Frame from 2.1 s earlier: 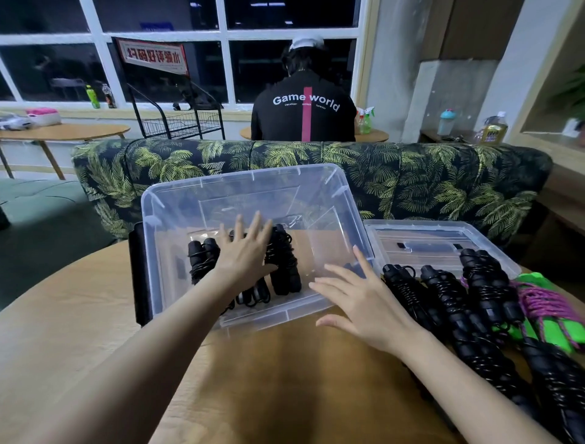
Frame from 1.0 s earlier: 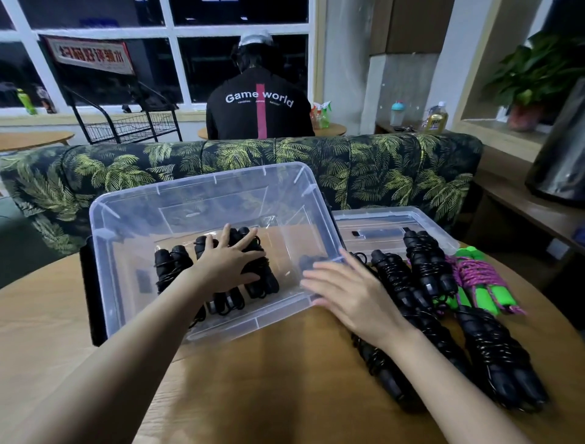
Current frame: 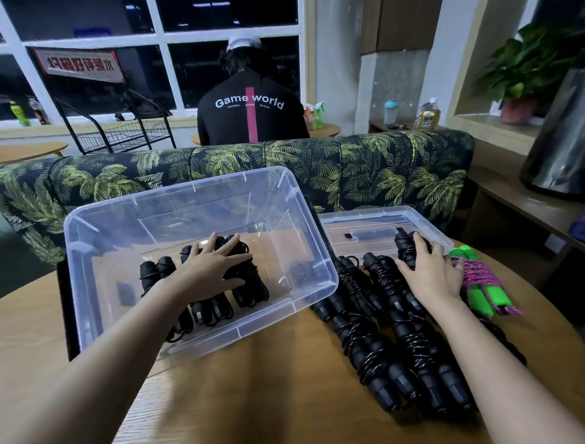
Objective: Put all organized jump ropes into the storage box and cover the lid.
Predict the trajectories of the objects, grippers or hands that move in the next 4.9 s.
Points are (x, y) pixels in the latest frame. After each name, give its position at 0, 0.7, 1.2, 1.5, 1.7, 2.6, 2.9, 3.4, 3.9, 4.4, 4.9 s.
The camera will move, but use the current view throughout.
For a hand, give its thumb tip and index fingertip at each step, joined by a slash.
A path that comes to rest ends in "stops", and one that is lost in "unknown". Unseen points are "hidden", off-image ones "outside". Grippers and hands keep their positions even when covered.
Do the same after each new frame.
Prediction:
black bundled jump rope: (416, 258) (261, 225) (259, 246) (258, 254) (257, 253) (252, 270) stops
black bundled jump rope: (373, 359) (373, 359) hidden hidden hidden hidden hidden (362, 356) (342, 337) (162, 284) (140, 302)
left hand: (243, 278)/(253, 253) (232, 288)/(247, 256) (228, 295)/(245, 257) (228, 296)/(245, 259) (224, 296)/(243, 260) (157, 315)/(154, 278) (166, 315)/(159, 281) (166, 320)/(157, 285) (162, 318)/(110, 270) (124, 329)/(93, 282) (121, 333)/(96, 287)
right hand: (398, 258)/(421, 233) (250, 237)/(260, 181) (241, 248)/(249, 214) (242, 264)/(243, 232) (240, 265)/(236, 236) (249, 317)/(260, 303) (294, 306)/(295, 273) (349, 382)/(372, 327) (322, 344)/(362, 286) (150, 296)/(192, 230) (148, 288)/(157, 258)

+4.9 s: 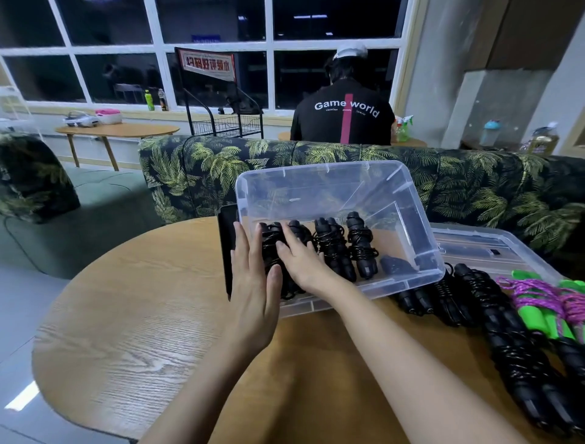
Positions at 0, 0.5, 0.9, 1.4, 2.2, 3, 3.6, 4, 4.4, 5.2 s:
black bundled jump rope: (409, 292) (409, 292) (409, 292) (409, 292) (408, 294) (335, 219) (273, 252) (311, 245) stops
left hand: (274, 263)/(258, 225) (309, 242)/(298, 202) (290, 270)/(282, 235) (279, 266)/(266, 239) (281, 270)/(266, 239) (278, 269)/(255, 225) (272, 253)/(249, 208) (285, 246)/(265, 211) (296, 272)/(299, 230) (333, 273)/(329, 224)
right hand: (276, 241)/(280, 221) (329, 298)/(328, 290) (311, 293)/(313, 287) (409, 266)/(418, 250) (391, 321)/(414, 290) (320, 236)/(355, 181) (284, 217)/(272, 231) (304, 254)/(308, 263) (308, 292)/(321, 286) (459, 269)/(450, 255)

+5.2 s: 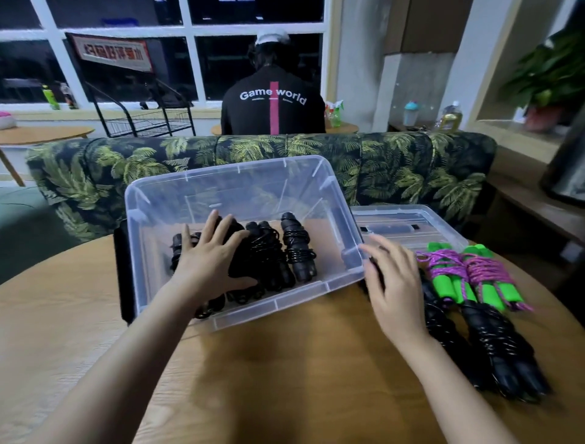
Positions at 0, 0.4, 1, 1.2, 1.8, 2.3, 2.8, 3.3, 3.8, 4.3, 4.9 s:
black bundled jump rope: (372, 278) (372, 278) (360, 292) (361, 300) (397, 251) (291, 232) (258, 248) stops
left hand: (256, 278)/(247, 226) (249, 278)/(241, 227) (245, 275)/(237, 226) (244, 275)/(236, 226) (246, 277)/(238, 222) (247, 278)/(225, 208) (248, 280)/(223, 210) (250, 279)/(229, 211) (285, 260)/(288, 220) (277, 262)/(277, 226) (276, 261)/(277, 226)
right hand: (368, 258)/(362, 244) (354, 280)/(374, 244) (344, 307)/(359, 271) (345, 328)/(367, 291) (376, 260)/(412, 233) (273, 242)/(300, 205) (248, 252)/(264, 222) (258, 272)/(265, 251) (282, 300)/(289, 290) (338, 269)/(332, 259) (383, 280)/(398, 248)

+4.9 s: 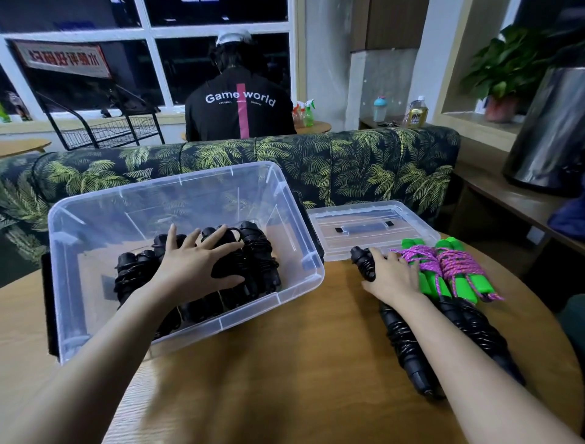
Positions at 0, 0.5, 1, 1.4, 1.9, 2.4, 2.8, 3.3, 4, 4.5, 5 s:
black bundled jump rope: (373, 271) (372, 254) (337, 215) (253, 235) (248, 253) (318, 252) stops
black bundled jump rope: (409, 348) (409, 348) (409, 348) (409, 348) (409, 348) (409, 348) (409, 348) (404, 341) (398, 333) (404, 280) (228, 251)
left hand: (245, 276)/(245, 237) (245, 276)/(246, 235) (246, 279)/(231, 223) (241, 281)/(220, 222) (238, 289)/(219, 225) (240, 276)/(225, 229) (223, 345)/(202, 316) (261, 324)/(226, 293) (258, 319)/(224, 280) (238, 302)/(205, 256) (157, 310)/(152, 260)
right hand: (360, 282)/(372, 248) (357, 259)/(379, 229) (315, 225)/(353, 174) (234, 252)/(250, 200) (221, 271)/(241, 222) (246, 328)/(254, 304) (263, 330)/(273, 309) (332, 314)/(335, 269) (396, 371)/(405, 320) (389, 312)/(423, 263) (205, 270)/(239, 204)

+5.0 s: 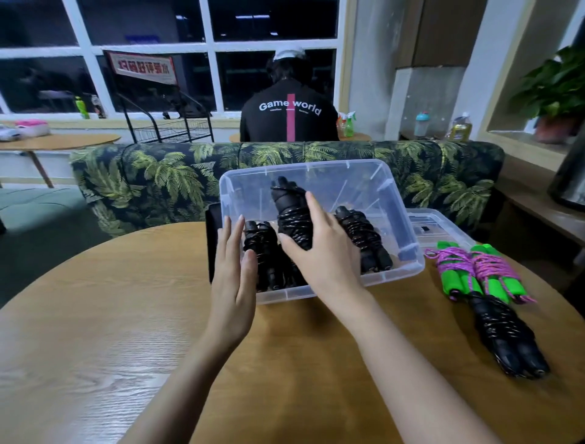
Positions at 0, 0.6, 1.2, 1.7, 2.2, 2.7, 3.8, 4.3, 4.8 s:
black bundled jump rope: (295, 220) (292, 239) (297, 241) (297, 241) (297, 241) (297, 241) hidden hidden hidden
black bundled jump rope: (505, 333) (505, 333) (505, 333) (505, 333) (492, 323) (441, 252) (301, 229) stops
left hand: (250, 250)/(243, 218) (249, 247)/(242, 216) (297, 252)/(284, 221) (298, 252)/(282, 227) (298, 253)/(282, 230) (298, 257)/(279, 227) (293, 237)/(277, 205) (321, 235)/(307, 205) (322, 231)/(306, 199)
right hand: (281, 230)/(310, 183) (271, 251)/(273, 228) (315, 289)/(315, 270) (420, 300)/(434, 270) (471, 327)/(505, 303) (423, 269)/(457, 233) (323, 277)/(329, 259) (344, 273)/(340, 252) (423, 280)/(442, 259)

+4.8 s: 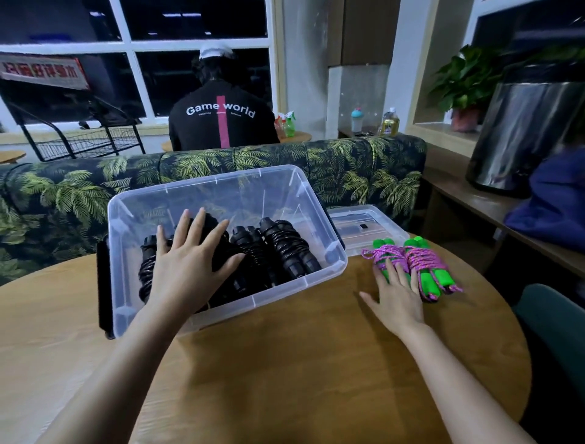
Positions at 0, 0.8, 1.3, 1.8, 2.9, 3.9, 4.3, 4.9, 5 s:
green-handled pink jump rope: (388, 259) (389, 275) (310, 216) (245, 233) (259, 244) stops
green-handled pink jump rope: (426, 265) (426, 265) (426, 265) (426, 265) (426, 265) (420, 269) (350, 206) (281, 223) (281, 224)
left hand: (241, 254)/(223, 218) (241, 254)/(225, 219) (234, 248)/(217, 215) (222, 246)/(203, 210) (263, 246)/(253, 226) (262, 241)/(252, 224) (262, 235)/(240, 207) (252, 231)/(236, 197) (251, 231)/(238, 198)
right hand: (361, 285)/(378, 259) (377, 291)/(400, 262) (299, 240)/(323, 195) (231, 250)/(251, 216) (311, 275)/(307, 244) (406, 288)/(424, 262) (338, 236)/(364, 187) (265, 258)/(286, 210) (265, 264)/(285, 213)

